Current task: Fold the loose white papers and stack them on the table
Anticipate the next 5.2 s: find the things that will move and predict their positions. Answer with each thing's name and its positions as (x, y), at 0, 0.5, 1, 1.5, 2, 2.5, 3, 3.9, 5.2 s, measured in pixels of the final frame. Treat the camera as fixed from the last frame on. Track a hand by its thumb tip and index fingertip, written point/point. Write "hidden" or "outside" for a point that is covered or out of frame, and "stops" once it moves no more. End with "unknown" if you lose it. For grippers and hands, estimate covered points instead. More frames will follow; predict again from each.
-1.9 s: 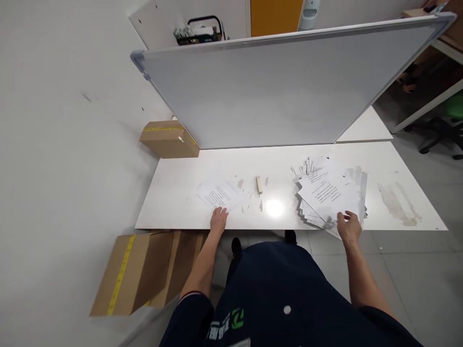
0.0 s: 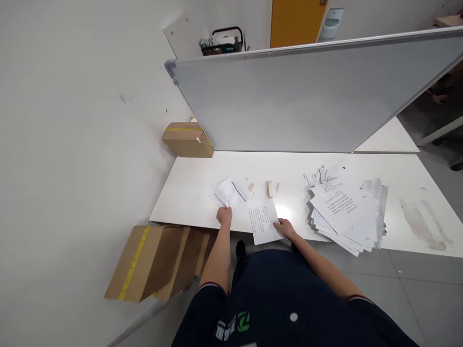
white paper with printed text: (264, 221) (257, 216) (251, 218) (257, 208) (261, 208) (261, 207) (260, 210) (265, 214) (282, 215)
white paper with dark stripe: (231, 195) (237, 214) hidden hidden hidden hidden hidden hidden hidden
left hand: (231, 208)/(228, 208) (247, 230)/(247, 221) (248, 222)/(247, 219) (247, 211)/(248, 208) (250, 211)/(251, 208) (251, 208)/(250, 203) (252, 210)/(252, 207) (254, 219)/(257, 215) (261, 207)/(262, 203)
right hand: (276, 224)/(275, 226) (269, 218)/(267, 217) (265, 219)/(266, 216) (272, 205)/(267, 204) (274, 208)/(271, 208) (274, 206)/(271, 204) (274, 209)/(271, 208) (278, 214)/(275, 214) unknown

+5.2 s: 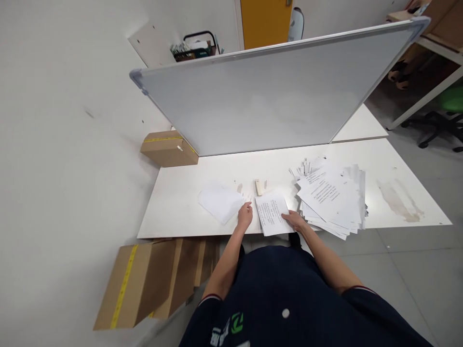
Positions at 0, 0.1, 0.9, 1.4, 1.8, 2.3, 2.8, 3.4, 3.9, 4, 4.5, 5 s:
white paper with printed text: (272, 213) (273, 213) (273, 213) (273, 211) (273, 210) (325, 195) stops
blank white paper sheets: hidden hidden (220, 202) (220, 202) (220, 202) (220, 202) (220, 202) (219, 205) (225, 212) (232, 214) (252, 220) (253, 220)
left hand: (252, 207)/(252, 203) (253, 206)/(254, 201) (252, 206)/(253, 201) (255, 204)/(256, 194) (257, 204)/(258, 195) (234, 219)/(228, 211) (229, 222)/(226, 218) (225, 222)/(228, 223) (238, 229)/(238, 233) (244, 233)/(242, 237) (247, 239)/(244, 244) (245, 240)/(250, 238)

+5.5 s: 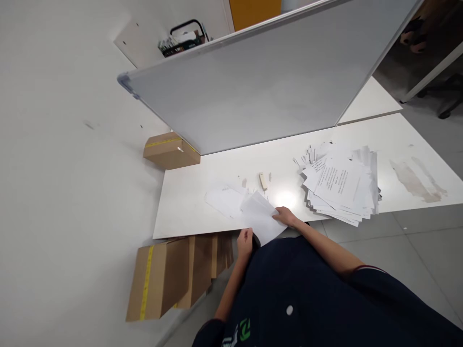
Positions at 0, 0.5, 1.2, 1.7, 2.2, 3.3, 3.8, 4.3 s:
blank white paper sheets: (263, 218) (258, 201) (261, 201) (260, 203) (271, 213) (281, 203) (283, 202) (285, 203)
left hand: (252, 230)/(253, 233) (245, 209)/(246, 207) (250, 206)/(247, 200) (251, 207)/(252, 206) unknown
right hand: (273, 216)/(273, 217) (273, 200)/(271, 199) (271, 201)/(269, 201) (271, 201)/(269, 202) (280, 212)/(278, 211) (290, 202)/(290, 204) (290, 201)/(290, 203) (295, 200)/(296, 204)

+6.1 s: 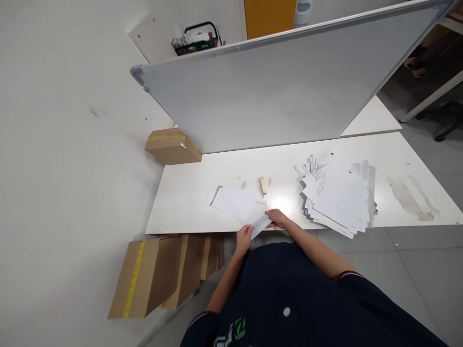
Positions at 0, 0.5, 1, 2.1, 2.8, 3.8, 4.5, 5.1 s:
white sheets with faint markings: (253, 216) (256, 220) (254, 207) (259, 204) (259, 206) (280, 211) (281, 208) (304, 204)
left hand: (253, 226)/(255, 228) (241, 222)/(246, 224) (236, 216)/(240, 213) (249, 212)/(251, 209) (251, 212)/(252, 215) (268, 213)/(269, 213) (265, 204)/(263, 193) (254, 209)/(246, 201)
right hand: (263, 212)/(266, 215) (266, 215)/(270, 219) (277, 201)/(278, 208) (272, 204)/(269, 201) (272, 206)/(271, 207) (288, 211)/(287, 211) (288, 209)/(288, 209) (314, 206)/(313, 206)

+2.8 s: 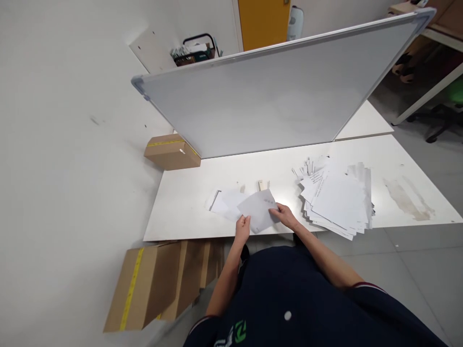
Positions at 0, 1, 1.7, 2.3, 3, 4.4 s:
white sheets with faint markings: (258, 210) (280, 214) (280, 212) (303, 206) (336, 198) (336, 198)
plain white paper sheets: hidden (235, 205) (235, 205) (235, 205) (236, 206) (274, 217)
left hand: (250, 216)/(252, 219) (267, 217)/(268, 217) (264, 207)/(262, 197) (253, 213)/(245, 205) (241, 224)/(243, 224) (245, 229)/(243, 221)
right hand: (272, 210)/(270, 210) (287, 214)/(287, 214) (288, 212)/(287, 212) (313, 209)/(312, 209) (319, 200)/(324, 193) (282, 218)/(282, 220)

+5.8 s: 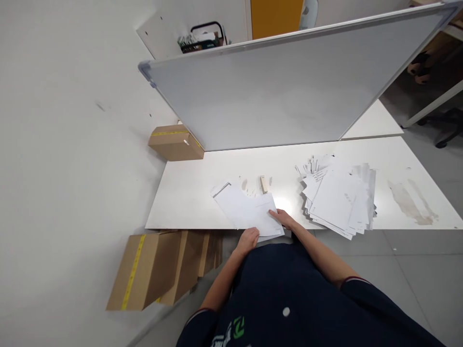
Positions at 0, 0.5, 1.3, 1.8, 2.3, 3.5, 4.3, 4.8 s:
plain white paper sheets: (265, 215) (258, 201) (265, 200) (265, 201) (267, 212) (281, 208) (286, 211) (339, 197)
left hand: (260, 237)/(262, 236) (247, 211)/(245, 205) (254, 205)/(251, 201) (252, 206)/(253, 206) (256, 212)/(256, 211) (265, 210)/(263, 204) (254, 205)/(252, 196) (245, 221)/(242, 210)
right hand: (270, 212)/(269, 214) (271, 208)/(268, 207) (273, 203)/(270, 200) (273, 204)/(271, 203) (277, 210)/(276, 211) (288, 209)/(288, 209) (296, 209)/(296, 210) (348, 201)/(359, 198)

